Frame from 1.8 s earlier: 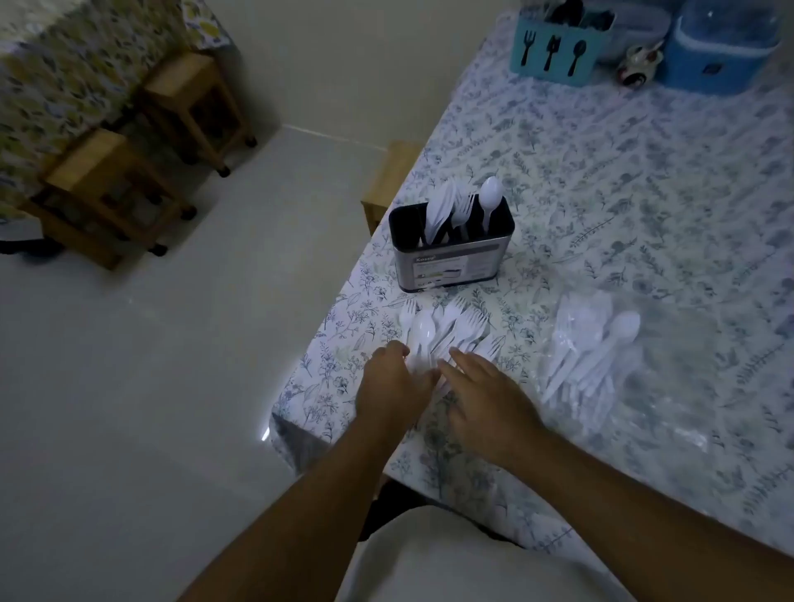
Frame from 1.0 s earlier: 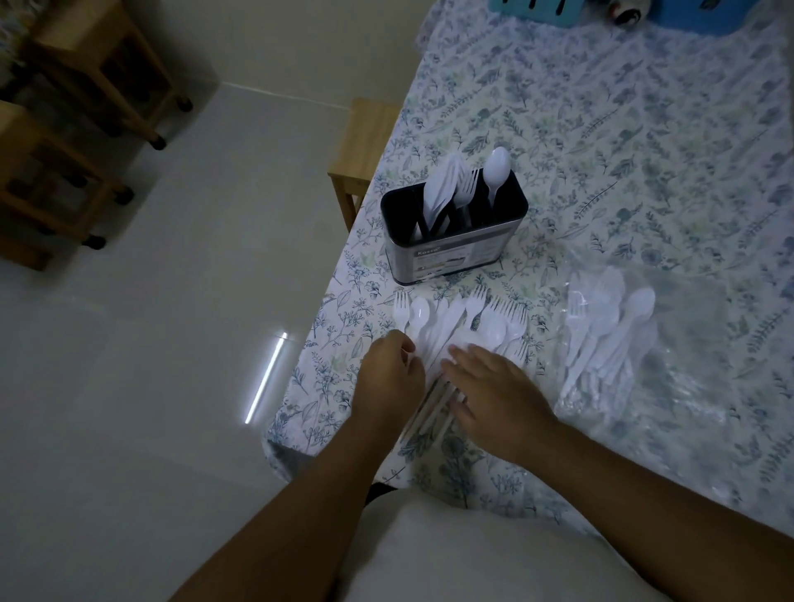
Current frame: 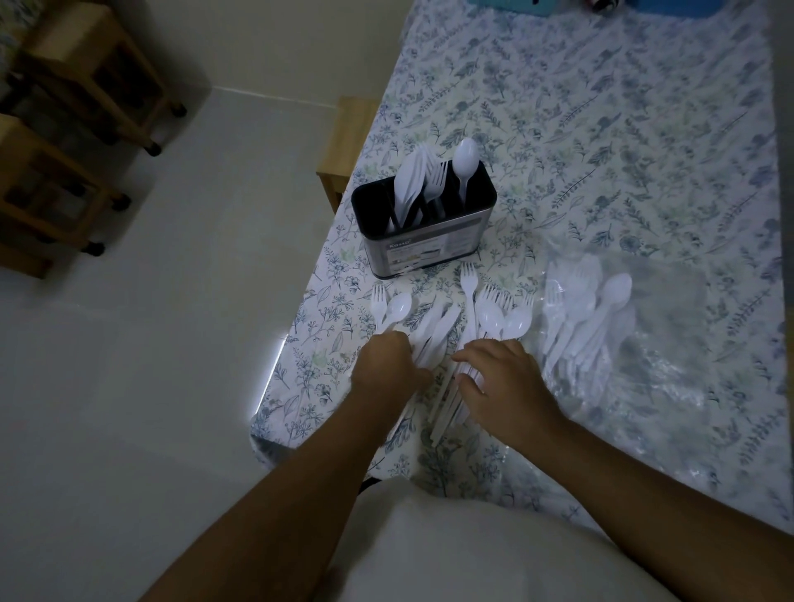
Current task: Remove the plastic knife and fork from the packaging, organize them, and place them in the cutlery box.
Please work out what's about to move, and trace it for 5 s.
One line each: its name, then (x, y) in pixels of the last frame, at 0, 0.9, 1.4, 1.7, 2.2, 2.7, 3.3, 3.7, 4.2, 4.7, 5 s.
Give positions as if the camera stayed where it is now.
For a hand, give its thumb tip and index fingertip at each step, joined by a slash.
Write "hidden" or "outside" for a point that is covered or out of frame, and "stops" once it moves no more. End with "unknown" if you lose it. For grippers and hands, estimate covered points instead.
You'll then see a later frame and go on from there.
bunch of white plastic knives: (428, 341) (461, 336) (492, 349) (489, 376) (482, 380) (494, 375) (507, 377) (506, 381) (509, 385) (500, 381) (509, 380)
left hand: (431, 377)/(409, 370) (453, 370)/(454, 380) (436, 382)/(428, 394) (447, 393)/(445, 405) (429, 390)/(427, 398) (408, 352)/(404, 346) (455, 380)/(446, 384) (454, 388)/(447, 401) (447, 391)/(433, 394) (428, 401)/(417, 403) (495, 394)/(488, 394)
right hand: (465, 377)/(457, 359) (443, 342)/(434, 354) (475, 347)/(470, 341) (460, 376)/(461, 381) (458, 377)/(456, 377) (470, 373)/(465, 369) (484, 372)/(483, 369) (482, 373)/(481, 370) (480, 383)/(485, 373) (472, 379)/(474, 372) (483, 366)/(477, 368)

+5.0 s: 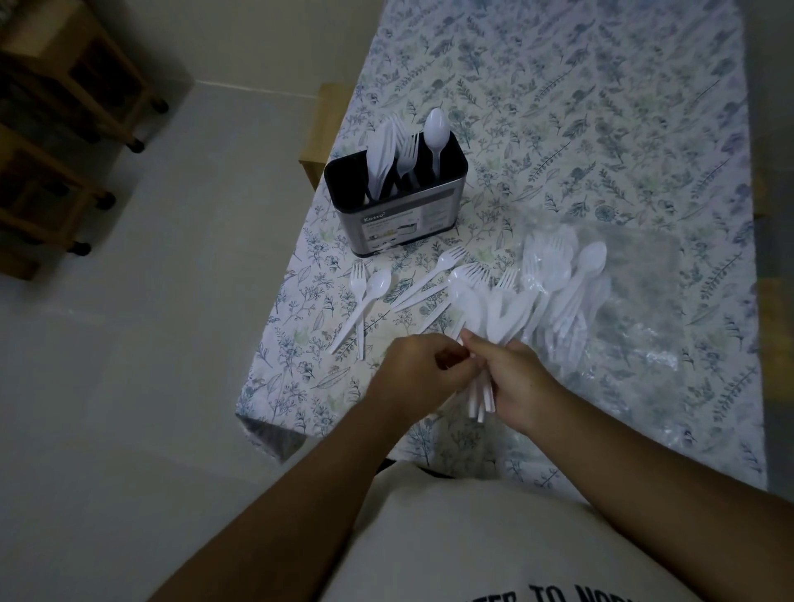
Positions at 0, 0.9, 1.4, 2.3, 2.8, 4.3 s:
bunch of white plastic knives: (488, 348) (527, 362) (517, 362) (511, 355) (513, 353) (460, 259)
white plastic fork: (359, 304) (359, 304) (359, 304) (359, 304) (350, 288) (355, 289)
white plastic spoon: (363, 305) (363, 305) (363, 305) (363, 305) (377, 288) hidden
left hand: (471, 360)/(465, 361) (441, 336)/(435, 335) (453, 362)/(436, 358) (442, 351)/(416, 314) (406, 326)/(364, 292) (463, 280)/(471, 269)
right hand: (461, 334)/(456, 338) (497, 349)/(499, 353) (487, 352)/(490, 353) (478, 343)/(479, 350) (489, 340)/(489, 340) (474, 256)/(446, 253)

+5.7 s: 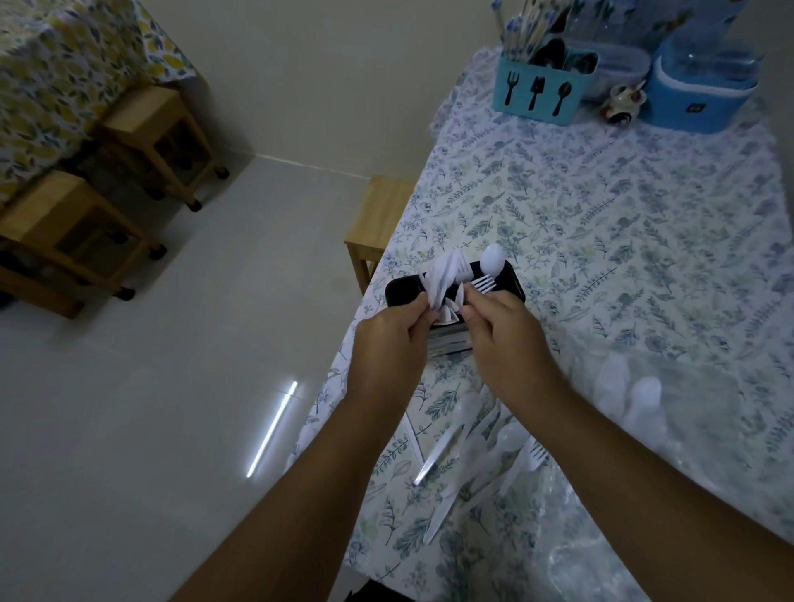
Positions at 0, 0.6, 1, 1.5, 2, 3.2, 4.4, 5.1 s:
bunch of white plastic forks: (502, 449) (502, 449) (502, 449) (502, 449) (502, 449) (548, 429) (563, 453) (568, 475)
white plastic fork: (412, 434) (461, 445) (493, 452) (534, 469) (556, 439) hidden hidden hidden
white plastic spoon: (444, 441) (444, 441) (444, 441) (459, 403) hidden (439, 407) stops
left hand: (426, 310)/(425, 299) (399, 416)/(398, 424) (473, 445)/(483, 443) (459, 408)/(448, 400) (505, 371)/(499, 377) (553, 408)/(550, 410) (561, 409)/(558, 422) (541, 455)/(537, 428)
right hand: (468, 311)/(469, 284) (471, 433)/(461, 422) (485, 429)/(473, 433) (524, 447)/(511, 434) (539, 426)/(531, 412) (539, 431)/(527, 420) (548, 451)/(548, 436) (559, 472)/(550, 463)

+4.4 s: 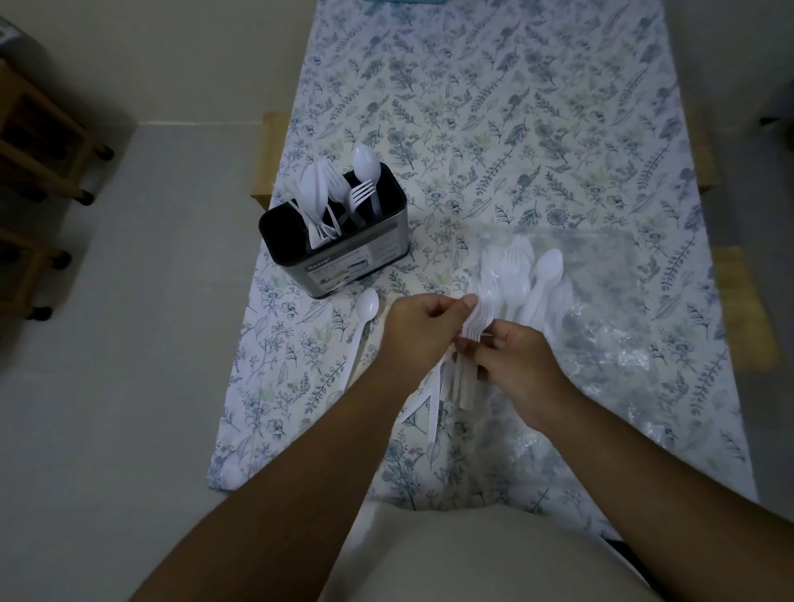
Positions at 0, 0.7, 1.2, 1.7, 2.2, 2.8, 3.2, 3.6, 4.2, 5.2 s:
bunch of white plastic forks: (471, 341) (482, 360) (471, 381) (474, 390) (476, 388) (457, 379) (445, 376) (434, 368) (378, 242) (336, 190)
left hand: (462, 301)/(463, 314) (454, 349)/(449, 326) (448, 387)/(448, 375) (444, 376)/(430, 377) (431, 384)/(427, 388) (435, 380)/(441, 363) (430, 363)/(428, 351) (437, 364)/(430, 349) (369, 237)/(371, 209) (323, 234)/(326, 227)
right hand: (459, 343)/(457, 330) (473, 360)/(465, 354) (465, 384)/(459, 364) (466, 390)/(461, 369) (468, 390)/(462, 368) (453, 380)/(443, 362) (442, 372)/(426, 368) (438, 367)/(429, 351) (375, 241)/(362, 205) (382, 220)/(373, 199)

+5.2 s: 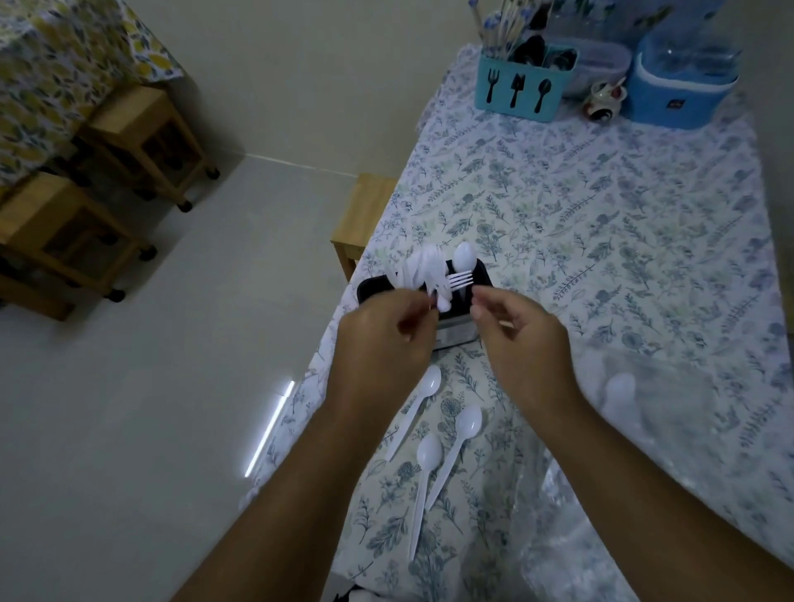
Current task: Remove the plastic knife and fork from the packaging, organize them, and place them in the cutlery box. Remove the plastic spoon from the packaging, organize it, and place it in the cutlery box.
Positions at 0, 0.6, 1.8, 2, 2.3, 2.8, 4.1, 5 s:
bunch of white plastic spoons: (439, 465) (471, 445) (485, 493) (487, 485) (504, 490) (502, 475) (486, 356) (474, 283)
left hand: (425, 322)/(428, 315) (441, 461)/(425, 476) (470, 462)/(477, 468) (466, 459)/(477, 469) (444, 423)/(428, 431) (447, 438)/(448, 433) (489, 354)/(500, 341) (508, 390)/(512, 364)
right hand: (477, 319)/(472, 297) (467, 435)/(466, 416) (477, 461)/(463, 451) (479, 453)/(465, 444) (487, 451)/(479, 440) (499, 453)/(486, 418) (514, 352)/(512, 332) (526, 401)/(513, 390)

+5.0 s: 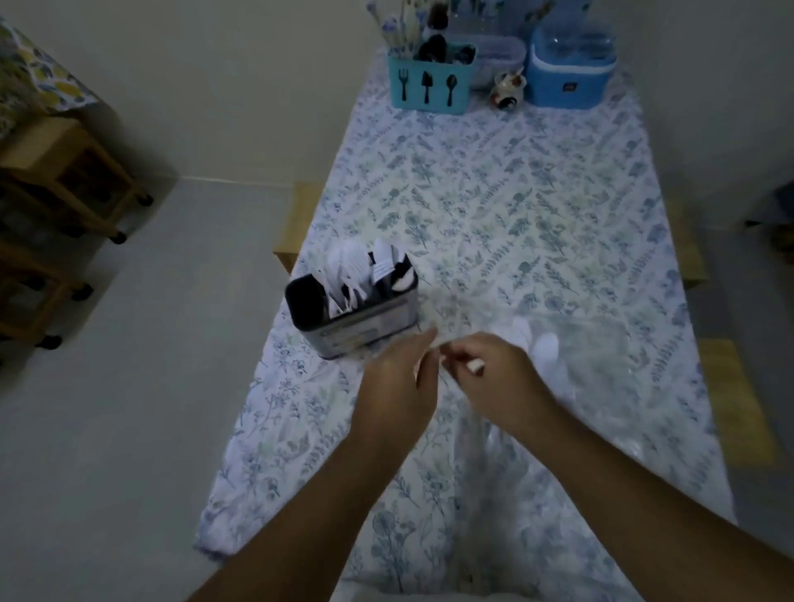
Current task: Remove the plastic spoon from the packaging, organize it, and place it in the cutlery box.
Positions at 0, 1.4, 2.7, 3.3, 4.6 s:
clear plastic bag of cutlery: (546, 385) (530, 389) (510, 414) (477, 423) (477, 469)
left hand: (434, 363)/(437, 339) (443, 551)/(451, 499) (407, 461)/(412, 454) (433, 439)/(413, 392) (432, 470)/(434, 448)
right hand: (455, 371)/(442, 364) (470, 502)/(474, 511) (460, 477)/(448, 460) (524, 426)/(511, 399) (517, 476)/(502, 444)

